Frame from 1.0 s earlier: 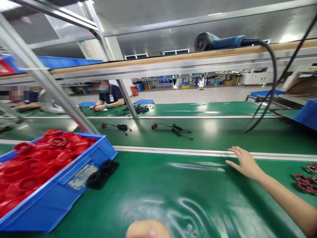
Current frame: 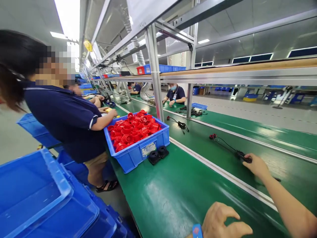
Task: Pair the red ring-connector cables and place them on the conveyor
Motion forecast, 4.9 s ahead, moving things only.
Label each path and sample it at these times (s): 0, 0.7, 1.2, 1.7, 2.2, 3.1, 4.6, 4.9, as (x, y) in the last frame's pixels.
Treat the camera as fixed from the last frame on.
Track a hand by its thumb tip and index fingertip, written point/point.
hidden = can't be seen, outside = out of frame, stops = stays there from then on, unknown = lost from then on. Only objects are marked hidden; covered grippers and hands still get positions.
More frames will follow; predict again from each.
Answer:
pair of black cables with red ring connectors: (235, 151) outside outside outside outside outside outside outside
left hand: outside/(249, 229) (254, 233)/(253, 209) (253, 175)/(254, 167) (246, 189)/(247, 181) (236, 230)/(235, 214) outside/(249, 231) (239, 221)/(242, 215) (244, 233)/(244, 226)
right hand: (244, 161)/(245, 158) (314, 223)/outside outside outside outside outside/(253, 228) outside/(313, 235) outside

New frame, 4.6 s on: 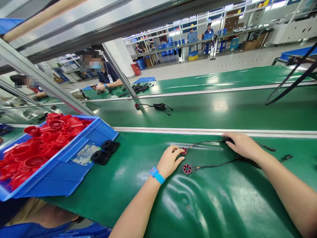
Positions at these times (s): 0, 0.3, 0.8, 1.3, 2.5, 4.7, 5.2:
pair of black cables with red ring connectors: (223, 152) (227, 165) (226, 162) (230, 165) (232, 165) (233, 162) (233, 162)
coiled black cable bundle with red ring connectors: (156, 106) (156, 106) (156, 106) (156, 106) (156, 106) (206, 117) (239, 136)
left hand: (184, 158)/(186, 152) (188, 162)/(187, 159) (184, 159)/(186, 152) (184, 159)/(190, 158) (188, 171)/(185, 165) (172, 154)/(176, 145) unknown
right hand: (228, 141)/(223, 136) (229, 154)/(226, 147) (192, 160)/(193, 158) (193, 157)/(193, 157) (198, 148)/(195, 149) (215, 124)/(209, 114) (243, 148)/(235, 136)

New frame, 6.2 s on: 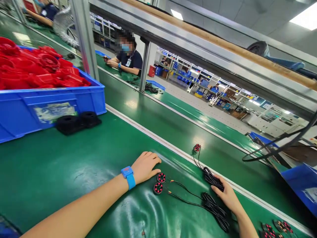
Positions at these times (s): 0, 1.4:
coiled black cable bundle with red ring connectors: (208, 175) (228, 190)
right hand: (212, 185)/(211, 176) (220, 202)/(219, 190)

